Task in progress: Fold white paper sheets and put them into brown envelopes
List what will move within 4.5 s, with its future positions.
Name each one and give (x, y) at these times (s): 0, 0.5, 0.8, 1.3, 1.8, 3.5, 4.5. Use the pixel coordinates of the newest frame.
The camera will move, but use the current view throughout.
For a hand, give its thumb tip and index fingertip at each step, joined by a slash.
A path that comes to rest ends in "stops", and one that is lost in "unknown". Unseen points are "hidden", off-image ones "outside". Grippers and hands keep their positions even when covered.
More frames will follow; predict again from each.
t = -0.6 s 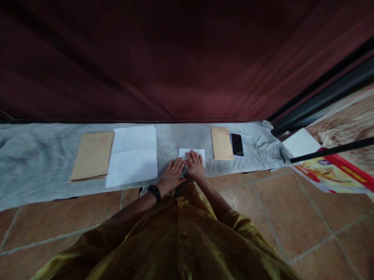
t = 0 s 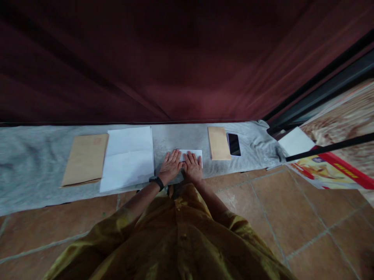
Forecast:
brown envelope: (86, 159) (86, 159) (86, 159) (86, 159) (86, 159) (109, 161) (135, 165)
left hand: (181, 164)/(181, 153) (184, 167)/(180, 154) (184, 168)/(179, 154) (184, 169)/(179, 156) (135, 160)/(132, 150) (127, 168)/(122, 168) (155, 173)/(149, 157)
right hand: (184, 164)/(184, 155) (186, 166)/(188, 156) (190, 169)/(189, 159) (189, 167)/(188, 158) (184, 168)/(183, 159) stops

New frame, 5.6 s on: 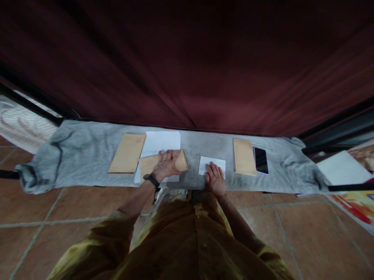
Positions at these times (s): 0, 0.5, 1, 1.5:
brown envelope: (163, 164) (169, 169) (171, 170) (173, 171)
left hand: (180, 174)/(179, 151) (186, 180)/(185, 158) (186, 182)/(186, 160) (187, 185)/(192, 166)
right hand: (207, 174)/(207, 165) (206, 173)/(206, 165) (193, 172)/(191, 173) (194, 175)/(191, 173)

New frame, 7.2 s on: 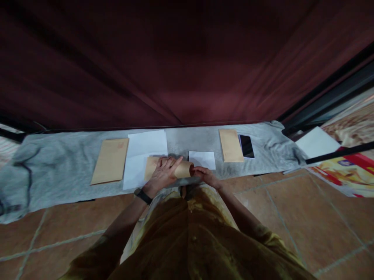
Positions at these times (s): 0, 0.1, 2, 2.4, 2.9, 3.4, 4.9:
folded white paper sheet: (202, 160) (202, 160) (201, 166) (200, 163) (193, 161) hidden hidden
brown envelope: (169, 167) (169, 167) (166, 166) (166, 165) (170, 165) (172, 165) (190, 152)
left hand: (176, 176)/(182, 157) (176, 175)/(180, 155) (175, 175)/(176, 154) (175, 175)/(177, 154) (179, 175)/(181, 155) (180, 175)/(183, 155) (192, 166)/(190, 163)
right hand: (196, 171)/(192, 170) (202, 167)/(198, 165) (210, 164)/(208, 163) (206, 161)/(206, 165) (194, 165)/(193, 166) (190, 164)/(189, 167) (201, 164)/(199, 166)

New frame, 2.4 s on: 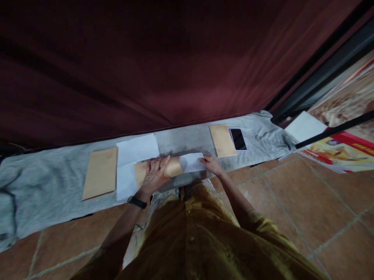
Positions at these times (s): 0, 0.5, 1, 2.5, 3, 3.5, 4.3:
brown envelope: (158, 170) (163, 169) (164, 168) (181, 153) (178, 153) stops
left hand: (169, 177)/(168, 157) (173, 178)/(172, 157) (175, 178)/(174, 157) (185, 167)/(182, 163) (181, 171)/(175, 158) (180, 172)/(174, 160) (180, 172)/(176, 166)
right hand: (199, 160)/(200, 163) (187, 165)/(187, 167) (184, 165)/(183, 168) (193, 164)/(192, 166) (185, 167)/(186, 171) (197, 168)/(193, 167) (190, 169)/(185, 165)

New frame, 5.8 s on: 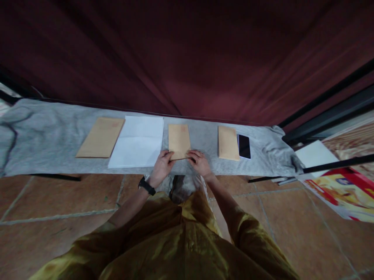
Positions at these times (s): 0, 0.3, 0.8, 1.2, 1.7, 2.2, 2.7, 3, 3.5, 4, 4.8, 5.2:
brown envelope: (179, 142) (179, 141) (179, 141) (179, 141) (179, 140) (182, 141) (186, 149) (187, 149) (186, 138) (185, 139) stops
left hand: (174, 161)/(175, 154) (173, 158)/(174, 154) (183, 168)/(186, 160) (181, 167)/(182, 159) (175, 161)/(177, 158) (174, 156)/(172, 150) (173, 156)/(174, 157) (173, 157)/(174, 158) (176, 158)/(175, 158) (180, 159)/(177, 159) (178, 158)/(177, 156) (177, 159)/(177, 156)
right hand: (187, 161)/(186, 156) (189, 156)/(187, 156) (190, 156)/(187, 155) (185, 162)/(181, 158) (186, 155)/(187, 152) (187, 157)/(188, 156) (189, 156)/(188, 155) (191, 156)/(190, 155) (191, 156)/(190, 154) (190, 159)/(191, 151) (185, 163)/(184, 152) (180, 170)/(181, 157)

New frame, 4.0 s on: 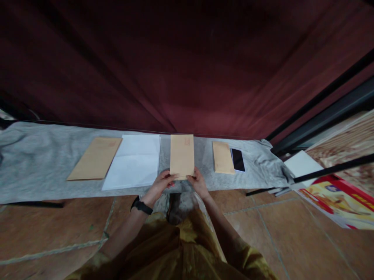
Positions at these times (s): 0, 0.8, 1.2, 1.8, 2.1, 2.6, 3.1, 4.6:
left hand: (178, 176)/(175, 176) (176, 176)/(175, 174) (175, 176)/(175, 173) (179, 189)/(177, 177) (179, 188)/(178, 176) (192, 167)/(189, 157) (183, 174)/(182, 164) (176, 187)/(180, 177)
right hand: (187, 176)/(188, 167) (183, 180)/(182, 169) (178, 188)/(179, 174) (185, 188)/(187, 175) (188, 188)/(189, 176) (188, 187)/(189, 176) stops

